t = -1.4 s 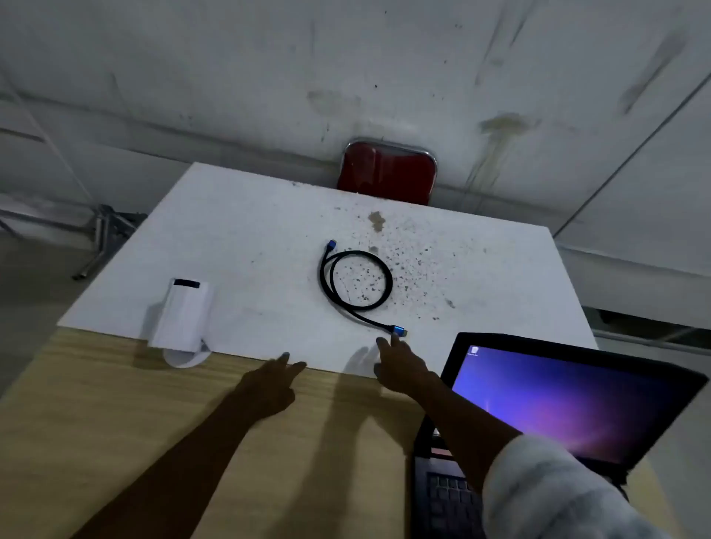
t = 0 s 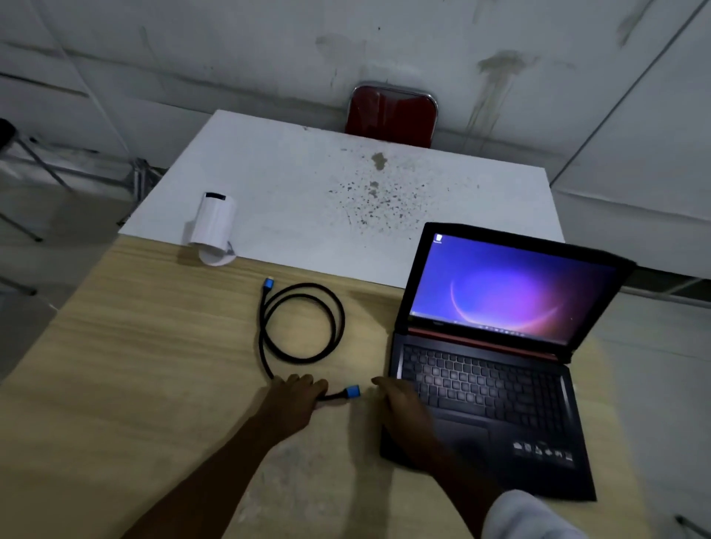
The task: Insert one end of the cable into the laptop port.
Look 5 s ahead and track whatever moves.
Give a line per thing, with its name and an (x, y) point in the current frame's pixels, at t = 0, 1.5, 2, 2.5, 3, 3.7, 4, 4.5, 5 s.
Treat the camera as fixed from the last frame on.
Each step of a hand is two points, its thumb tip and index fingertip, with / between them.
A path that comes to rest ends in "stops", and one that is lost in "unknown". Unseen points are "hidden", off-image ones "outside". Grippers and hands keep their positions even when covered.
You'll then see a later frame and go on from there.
black cable with blue plugs: (300, 333) (305, 335) (297, 346) (298, 347) (294, 352) (283, 341) stops
left hand: (313, 399)/(316, 393) (279, 375)/(294, 352) (293, 389)/(301, 364) (270, 380)/(261, 341) (259, 379)/(258, 350) (237, 347)/(222, 326) (233, 331)/(228, 320) (316, 384)/(319, 369) (316, 384)/(317, 384)
right hand: (384, 399)/(373, 378) (374, 385)/(365, 369) (369, 387)/(361, 373) (354, 394)/(335, 366) (359, 385)/(346, 377) (343, 375)/(339, 368) (338, 395)/(335, 386) (328, 388)/(327, 379) (373, 388)/(366, 377)

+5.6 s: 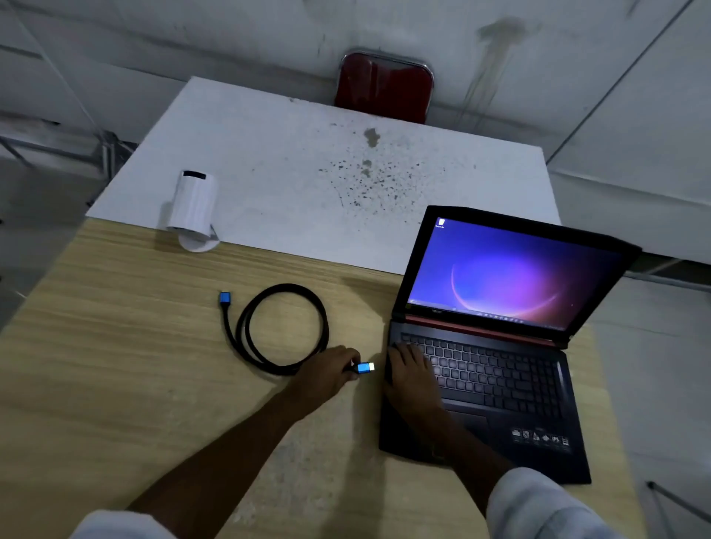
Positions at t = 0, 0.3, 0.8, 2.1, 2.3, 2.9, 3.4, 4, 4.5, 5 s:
left hand: (356, 371)/(357, 362) (358, 364)/(363, 354) (368, 358)/(375, 346) (369, 366)/(380, 353) (368, 365)/(378, 353) (375, 369)/(378, 357) (367, 377)/(363, 361) (374, 363)/(377, 353) (376, 368)/(381, 354) (370, 369)/(370, 361)

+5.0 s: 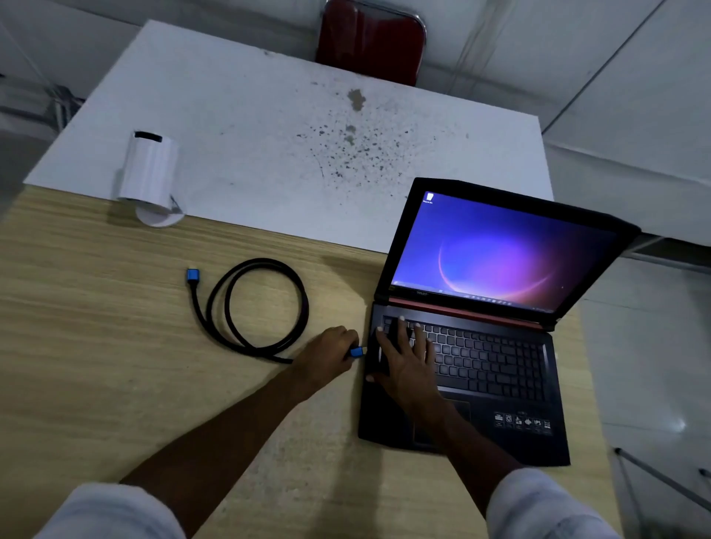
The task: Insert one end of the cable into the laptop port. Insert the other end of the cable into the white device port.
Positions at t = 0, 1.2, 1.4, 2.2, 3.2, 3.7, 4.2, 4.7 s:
left hand: (350, 355)/(350, 346) (354, 339)/(364, 326) (356, 337)/(364, 325) (356, 342)/(367, 318) (355, 337)/(355, 332) (353, 335)/(355, 331) (323, 336)/(328, 310) (210, 314)/(194, 306)
right hand: (368, 374)/(379, 326) (367, 375)/(381, 319) (366, 376)/(380, 318) (366, 376)/(377, 321) (366, 376)/(377, 321) (366, 376)/(376, 321) (362, 369)/(377, 323) (302, 355)/(304, 333)

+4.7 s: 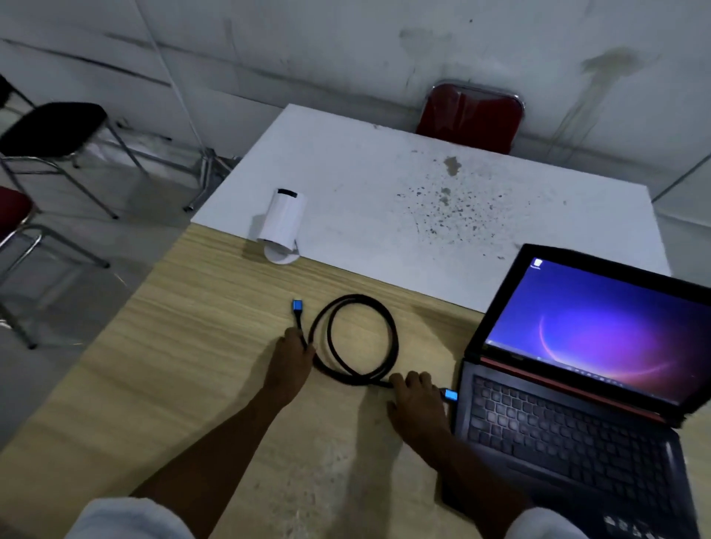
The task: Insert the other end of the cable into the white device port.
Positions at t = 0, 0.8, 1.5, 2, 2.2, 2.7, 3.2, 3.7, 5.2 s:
black cable with blue plugs: (352, 342) (345, 333) (348, 329) (352, 315) (356, 324) (355, 332) (357, 334) (359, 335) (346, 321)
small white projector: (283, 223) (283, 223) (281, 219) (286, 255) (295, 273) (293, 286) (296, 276) (318, 259) (327, 229)
left hand: (314, 344)/(301, 335) (292, 296)/(295, 294) (293, 225)/(268, 190) (304, 250)/(259, 213) (304, 256)/(273, 257) (303, 270)/(268, 266) (313, 273)/(271, 243) (338, 267)/(305, 219) (338, 235)/(315, 205)
right hand: (392, 398)/(394, 377) (301, 271)/(310, 277) (295, 310)/(305, 299) (315, 272)/(308, 276) (303, 292)/(301, 296) (298, 310)/(301, 307) (302, 313)/(302, 314) (335, 308)/(335, 311) (378, 306)/(371, 294)

